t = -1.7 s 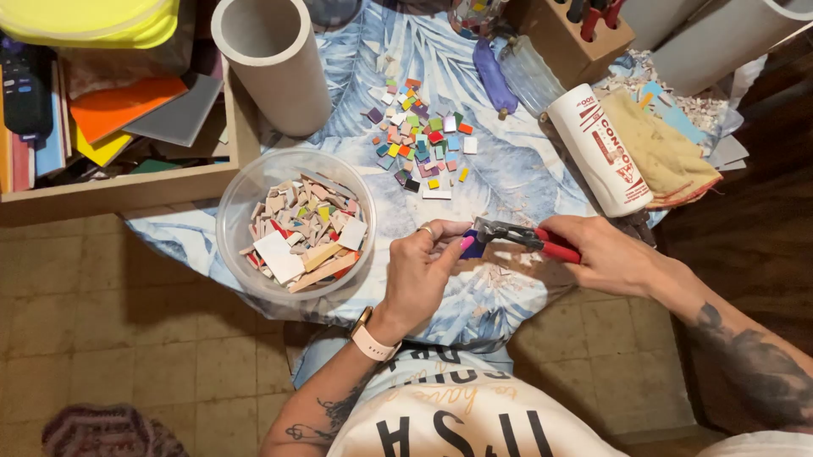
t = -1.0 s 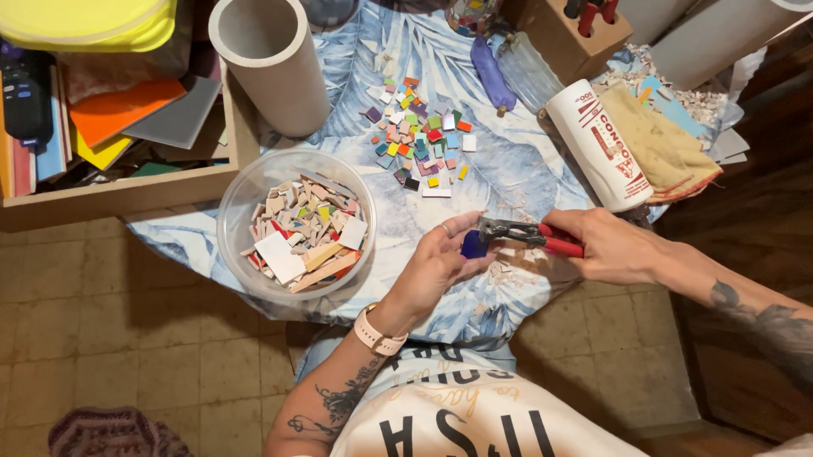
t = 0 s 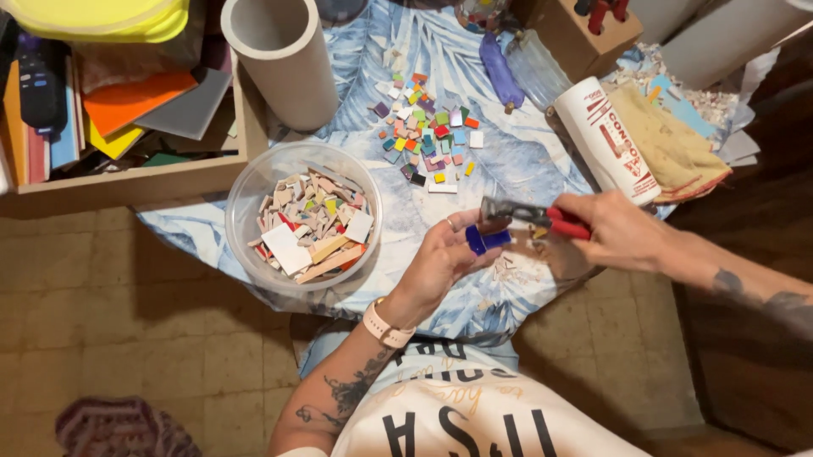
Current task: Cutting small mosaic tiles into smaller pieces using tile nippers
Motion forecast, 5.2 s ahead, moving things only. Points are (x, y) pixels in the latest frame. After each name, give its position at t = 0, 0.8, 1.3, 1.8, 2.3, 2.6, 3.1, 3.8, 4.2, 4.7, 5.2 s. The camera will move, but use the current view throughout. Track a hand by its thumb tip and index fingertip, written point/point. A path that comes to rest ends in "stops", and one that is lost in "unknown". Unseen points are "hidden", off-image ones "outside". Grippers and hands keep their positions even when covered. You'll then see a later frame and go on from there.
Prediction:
red-handled tile nippers: (535, 216) (593, 218) (613, 233) (562, 213) (544, 225) (541, 229) (544, 225) (541, 223) (540, 223) (545, 219) (536, 213)
small dark blue tile: (494, 237) (516, 240) (514, 245) (503, 235) (500, 228) (495, 226) (496, 223) (495, 224) (494, 223) (499, 220) (481, 212)
rectangular dark blue tile piece: (475, 241) (366, 217) (284, 199) stops
left hand: (478, 259)/(490, 215) (446, 253)/(463, 209) (434, 229)/(447, 209) (495, 229)/(485, 260) (491, 220)/(475, 249) (489, 220)/(469, 250) (482, 205)/(480, 241) (491, 214)/(478, 241) (488, 214)/(481, 238) (494, 213)/(491, 238) (465, 201)/(487, 183)
right hand: (583, 230)/(567, 234) (517, 251)/(549, 226) (520, 254)/(556, 226) (557, 238)/(557, 209) (576, 247)/(559, 232) (569, 251)/(551, 233) (566, 249)/(573, 240) (573, 246)/(559, 231) (569, 246)/(555, 230) (575, 242)/(579, 233) (566, 239)/(556, 221)

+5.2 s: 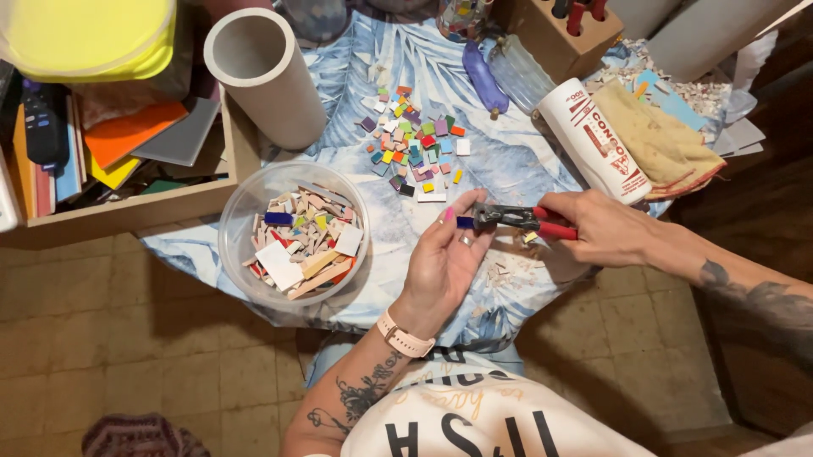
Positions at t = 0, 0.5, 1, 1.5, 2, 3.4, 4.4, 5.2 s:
red-handled tile nippers: (526, 220) (534, 192) (517, 222) (534, 201) (512, 229) (550, 248) (554, 252) (554, 257)
small dark blue tile: (469, 222) (472, 226) (475, 231) (479, 237) (503, 258) (498, 244) (500, 246) (502, 251)
tiny dark blue tile piece: hidden (449, 226) (377, 228) (288, 230) stops
left hand: (452, 212)/(474, 193) (451, 226)/(458, 195) (305, 221)/(315, 190) (473, 234)/(492, 199) (506, 253)/(496, 275) (492, 237)/(473, 259) (494, 238)/(491, 257) (496, 244)/(492, 263)
right hand: (557, 244)/(547, 227) (546, 225)/(540, 202) (499, 264)/(501, 255) (486, 240)/(490, 230) (510, 254)/(505, 234) (594, 272)/(573, 258) (584, 277)/(561, 248) (582, 284)/(565, 264)

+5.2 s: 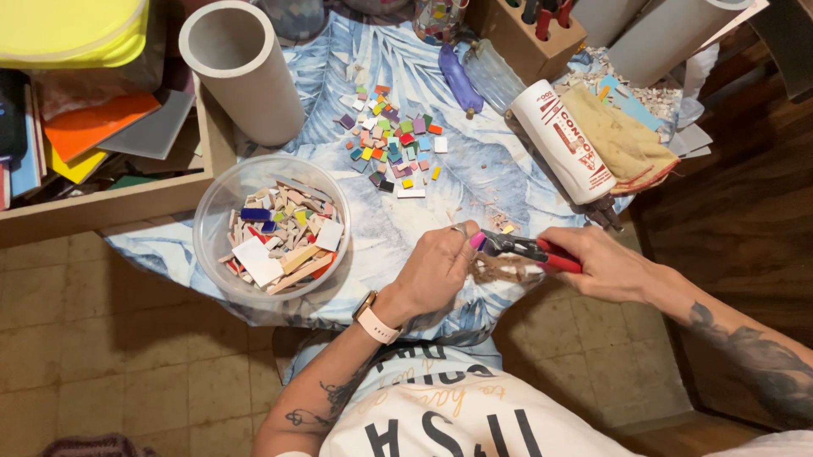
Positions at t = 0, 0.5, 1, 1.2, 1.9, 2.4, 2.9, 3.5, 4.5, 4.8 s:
red-handled tile nippers: (531, 251) (529, 251) (541, 236) (529, 255) (537, 226) (512, 229) (527, 245) (522, 248) stops
left hand: (477, 238)/(473, 256) (476, 237)/(472, 256) (473, 238)/(466, 261) (477, 240)/(468, 263) (474, 237)/(488, 271) (481, 239)/(476, 264) (468, 232)/(462, 254) (467, 231)/(459, 261) stops
right hand: (557, 277)/(541, 258) (550, 275)/(532, 248) (549, 266)/(541, 249) (544, 278)/(528, 248) (481, 249)/(503, 229) (491, 258)/(505, 224) (559, 268)/(533, 237) (548, 271)/(525, 238) (549, 276)/(536, 258) (548, 272)/(540, 260)

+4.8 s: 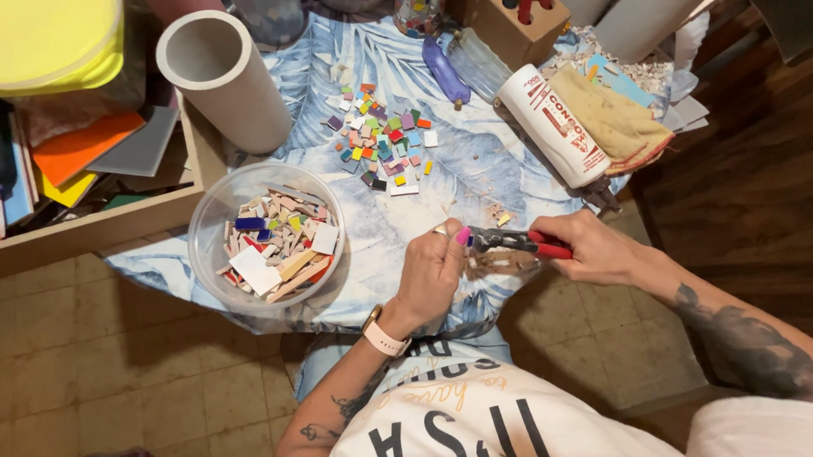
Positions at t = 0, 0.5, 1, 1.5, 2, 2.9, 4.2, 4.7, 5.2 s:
red-handled tile nippers: (520, 242) (523, 245) (522, 246) (534, 217) (519, 230) (505, 231) (507, 243) stops
left hand: (462, 232)/(462, 260) (468, 233)/(463, 262) (468, 233)/(462, 261) (466, 232)/(470, 258) (468, 240)/(482, 272) (477, 260)/(461, 284) (444, 228)/(444, 266) stops
right hand: (548, 262)/(539, 250) (552, 266)/(525, 236) (550, 270)/(526, 242) (542, 249)/(536, 233) (470, 258)/(495, 230) (492, 270)/(482, 240) (532, 266)/(509, 233) (534, 270)/(505, 234) (533, 271)/(506, 241)

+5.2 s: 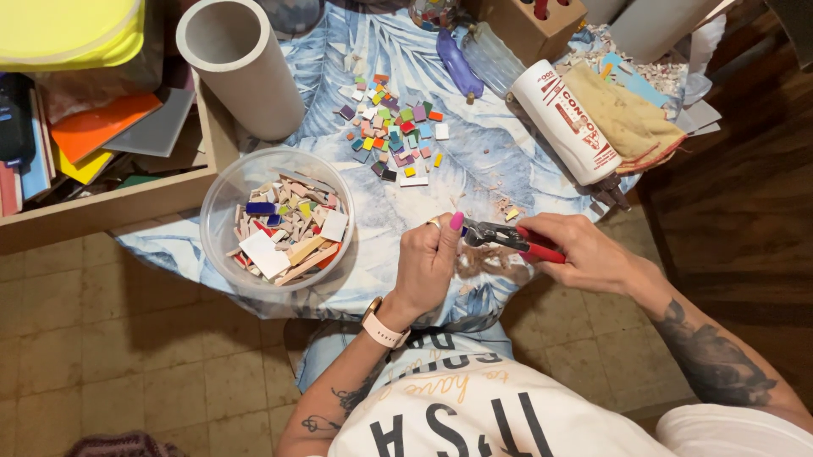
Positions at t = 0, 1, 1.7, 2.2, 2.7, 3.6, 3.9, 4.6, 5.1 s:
red-handled tile nippers: (513, 240) (516, 246) (519, 249) (546, 224) (560, 224) (527, 250) stops
small dark blue tile: (464, 231) (467, 237) hidden hidden (497, 247) (478, 239) stops
left hand: (455, 219)/(452, 256) (458, 224)/(451, 261) (465, 227)/(457, 261) (499, 240)/(471, 272) (488, 233)/(488, 282) (475, 226)/(465, 254) stops
right hand: (540, 263)/(513, 232) (537, 269)/(513, 236) (540, 265)/(531, 257) (493, 272)/(509, 231) (497, 259)/(521, 227) (550, 273)/(527, 241) (549, 273)/(524, 235) (551, 270)/(531, 244) (549, 269)/(523, 235)

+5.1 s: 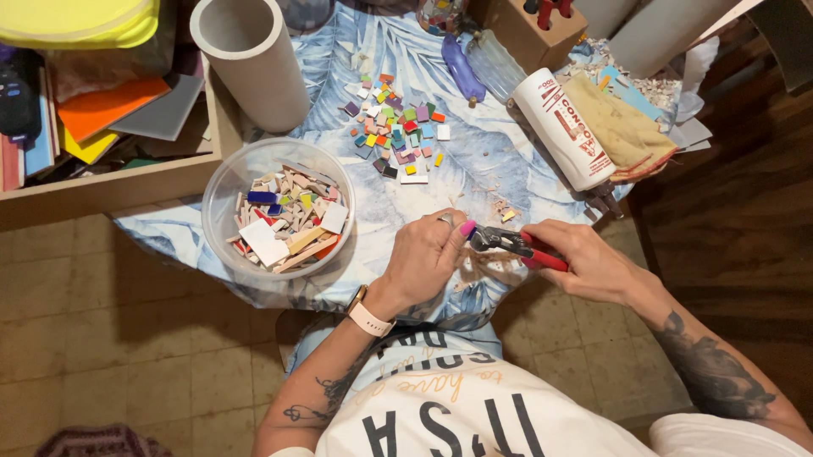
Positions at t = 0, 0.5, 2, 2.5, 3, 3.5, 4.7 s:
red-handled tile nippers: (518, 245) (518, 248) (521, 251) (522, 254) (522, 257) (520, 259) (561, 229)
left hand: (469, 222)/(457, 251) (470, 225)/(460, 251) (469, 228)/(455, 258) (473, 233)/(459, 260) (472, 235)/(461, 262) (474, 236)/(461, 259) (462, 213)/(457, 194)
right hand: (542, 268)/(518, 234) (541, 273)/(518, 240) (538, 272)/(521, 246) (542, 279)/(526, 259) (538, 275)/(532, 267) (539, 282)/(517, 251) (536, 244)/(516, 245)

